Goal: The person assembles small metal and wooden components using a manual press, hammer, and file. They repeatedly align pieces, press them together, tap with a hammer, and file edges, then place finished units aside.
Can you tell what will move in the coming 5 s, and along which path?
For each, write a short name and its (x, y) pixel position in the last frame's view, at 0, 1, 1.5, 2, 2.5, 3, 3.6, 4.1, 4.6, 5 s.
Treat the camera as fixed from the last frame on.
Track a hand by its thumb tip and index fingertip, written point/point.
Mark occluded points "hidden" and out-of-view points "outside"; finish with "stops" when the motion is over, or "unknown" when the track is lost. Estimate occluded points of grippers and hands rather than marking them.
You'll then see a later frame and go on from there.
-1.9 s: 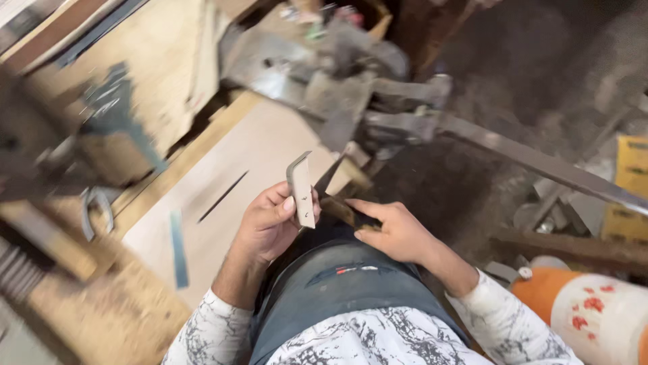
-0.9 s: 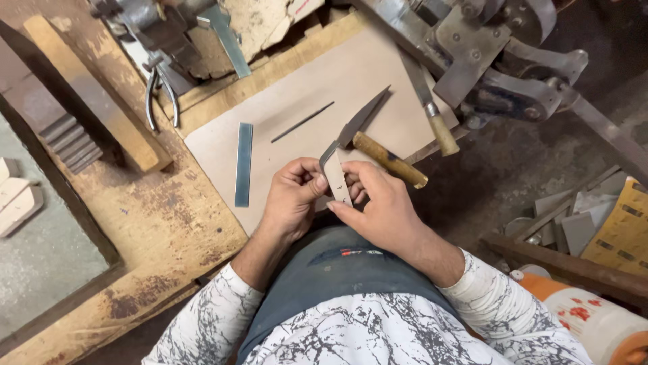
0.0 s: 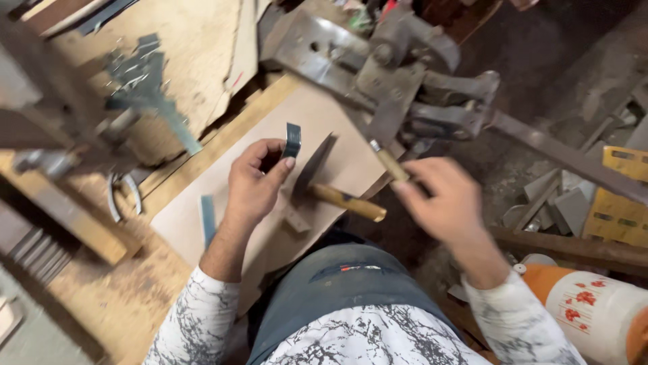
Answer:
small angled plywood piece: (294, 216) (294, 216) (294, 216) (294, 216) (261, 250) (261, 269) (268, 277) (260, 269) stops
bent steel strip: (292, 145) (315, 70) (314, 45) (236, 228) (247, 259) (256, 253) (260, 252) (248, 250) (248, 248) (252, 245)
steel lever of bending press: (577, 162) (549, 182) (547, 181) (487, 168) stops
left hand: (293, 161)/(290, 150) (298, 79)/(307, 72) (306, 66)/(309, 56) (232, 230)/(236, 225) (251, 267)/(248, 264) (259, 263)/(253, 259) (267, 263)/(262, 256) (270, 268)/(250, 241) (272, 272)/(252, 244) (284, 273)/(257, 243)
right hand: (398, 185)/(408, 167) (516, 195)/(544, 194) (504, 186)/(541, 175) (328, 254)/(329, 235) (279, 265)/(281, 246) (277, 285)/(280, 269) (278, 299)/(280, 275) (277, 293)/(266, 265) (280, 289)/(268, 265) (286, 292)/(275, 275)

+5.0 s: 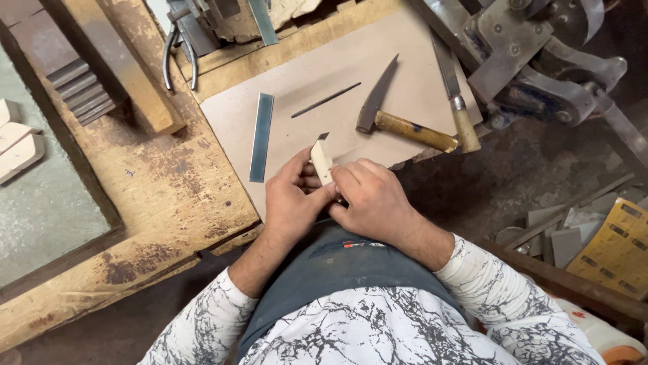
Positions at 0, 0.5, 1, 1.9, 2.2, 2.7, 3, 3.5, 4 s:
small angled plywood piece: (323, 165) (288, 188) (272, 246) (264, 242) (268, 242) (271, 243) (248, 251) (249, 245) (249, 242)
bent steel strip: (318, 143) (295, 181) (276, 234) (272, 240) (276, 239) (278, 238) (241, 245) stops
thin needle file: (326, 99) (326, 91) (308, 184) (278, 219) (288, 217) (310, 209) (317, 205) (275, 218) (278, 228)
left hand: (336, 184)/(318, 146) (294, 192)/(288, 166) (273, 243)/(276, 244) (266, 236)/(265, 242) (266, 236)/(266, 243) (273, 240)/(272, 245) (257, 241)/(233, 253) (250, 236)/(239, 248) (252, 233)/(242, 250)
right hand: (336, 202)/(334, 179) (336, 95)/(335, 90) (324, 193)/(306, 177) (300, 233)/(286, 228) (311, 232)/(297, 226) (335, 226)/(323, 220) (329, 219)/(317, 206) (291, 237)/(278, 220) (300, 246)/(285, 238)

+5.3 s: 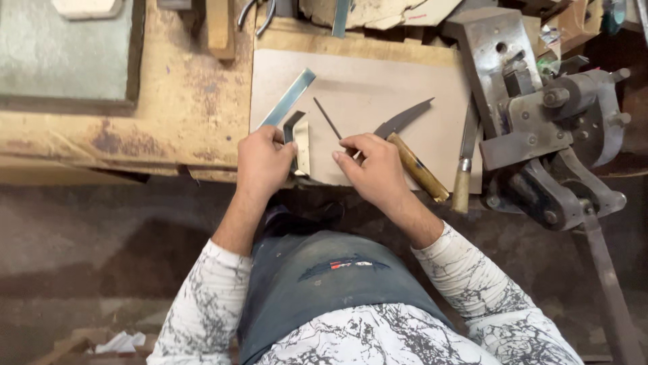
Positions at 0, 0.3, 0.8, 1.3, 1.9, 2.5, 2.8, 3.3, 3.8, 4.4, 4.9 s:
bent steel strip: (290, 130) (303, 131) (291, 58) outside outside outside outside outside outside (254, 5) outside
thin needle file: (331, 124) (324, 105) stops
long dark lever of metal cutter: hidden hidden hidden outside outside (411, 87) (421, 108) (390, 134) outside outside outside
left hand: (295, 144)/(284, 144) (293, 136)/(294, 144) (274, 75)/(271, 22) outside outside outside outside outside outside (211, 15)/outside outside
right hand: (337, 153)/(343, 141) (322, 117)/(325, 118) (313, 56)/(307, 65) outside outside outside outside outside unknown

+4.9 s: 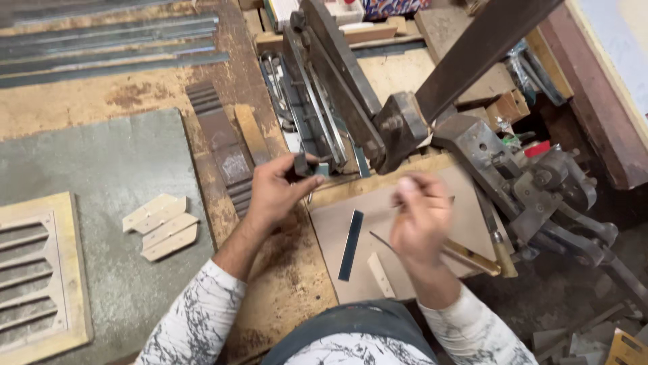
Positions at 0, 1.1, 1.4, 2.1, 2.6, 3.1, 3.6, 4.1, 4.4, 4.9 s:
small angled plywood piece: (381, 275) (381, 275) (381, 275) (381, 275) (381, 275) (381, 275) (381, 275) (379, 287) (378, 290) (268, 295)
bent steel strip: (309, 167) (314, 84) (313, 85) (309, 87) (307, 85) (314, 141) (344, 271) (349, 264) (351, 264) (254, 273)
long dark lever of metal cutter: (484, 46) (558, 239) (548, 248) (531, 267) (497, 275) (522, 106) hidden hidden hidden (436, 94)
left hand: (319, 177)/(316, 162) (321, 95)/(315, 85) (321, 96)/(314, 87) (317, 95)/(310, 85) (313, 94)/(306, 82) (332, 156)/(326, 142) (350, 299)/(343, 273) (378, 290)/(359, 279) (385, 295)/(363, 289) (289, 308)/(265, 292)
right hand: (405, 180)/(407, 171) (624, 226)/(632, 248) (626, 273)/(627, 302) (632, 312)/(611, 333) outside (539, 188)/(595, 182) (389, 283)/(388, 263) (388, 300)/(366, 276) (394, 301)/(372, 281) (381, 301)/(374, 290)

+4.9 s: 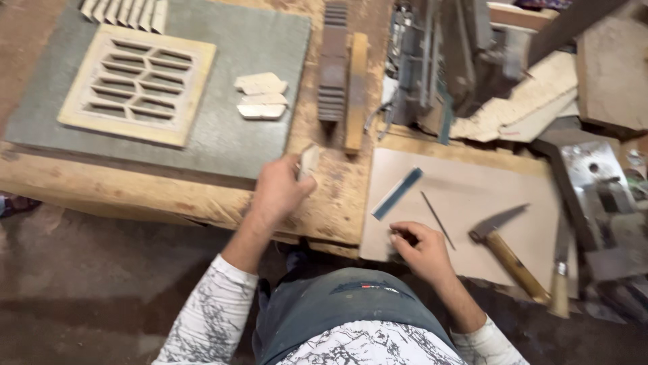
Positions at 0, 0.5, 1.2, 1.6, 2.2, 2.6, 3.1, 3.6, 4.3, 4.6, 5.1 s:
small angled plywood piece: (307, 162) outside (180, 5) (183, 2) (183, 2) (183, 2) hidden hidden hidden hidden hidden
bent steel strip: (302, 159) outside outside outside outside outside hidden hidden hidden hidden hidden
straight blue steel strip: (398, 193) (398, 193) (398, 193) (398, 193) (398, 193) (398, 193) (398, 193) (386, 175) (387, 183) (403, 234) (418, 238)
small angled plywood piece: (261, 112) (261, 112) (261, 112) (261, 112) (277, 88) (283, 97) (363, 199) (400, 209) (421, 219) stops
left hand: (317, 181)/(305, 162) (185, 11)/outside (179, 12)/outside (207, 18)/(192, 3) (265, 107)/(253, 91) (275, 114)/(261, 105) (348, 211)/(347, 192) (373, 187)/(367, 173) (369, 193)/(369, 184) (382, 240)/(388, 225) (391, 237)/(394, 234)
right hand: (395, 238)/(394, 227) (386, 219)/(392, 216) (391, 200)/(398, 198) (389, 196)/(396, 193) (395, 195)/(401, 194) (393, 201)/(398, 197) (434, 201)/(437, 198) (412, 229)/(419, 203) (422, 239)/(436, 216) (426, 251)/(434, 220) (423, 249)/(435, 237)

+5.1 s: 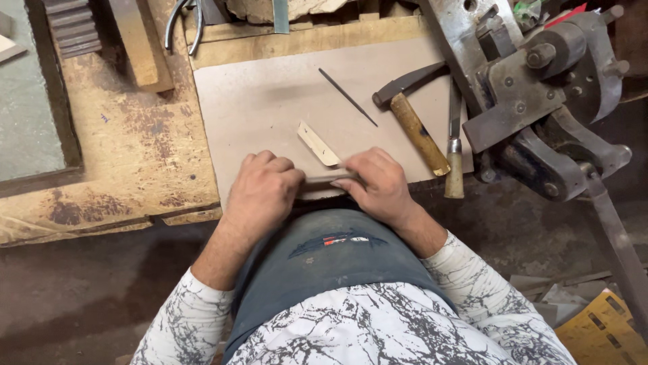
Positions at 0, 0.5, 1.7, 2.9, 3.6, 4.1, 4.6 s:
straight blue steel strip: (322, 177) (320, 164) (328, 150) outside outside outside (460, 5)
small angled plywood piece: (318, 145) (320, 140) (320, 129) (294, 113) stops
steel lever of bending press: (622, 248) (622, 248) (622, 248) (560, 273) (551, 268) (544, 270) (542, 277)
left hand: (297, 185)/(300, 179) (295, 174)/(302, 164) (296, 169)/(323, 154) (424, 14)/outside stops
right hand: (338, 183)/(343, 166) (341, 166)/(334, 147) (339, 162)/(331, 143) (543, 279)/(571, 293) (534, 273)/(548, 286) (537, 291)/(544, 287) (535, 292)/(541, 291)

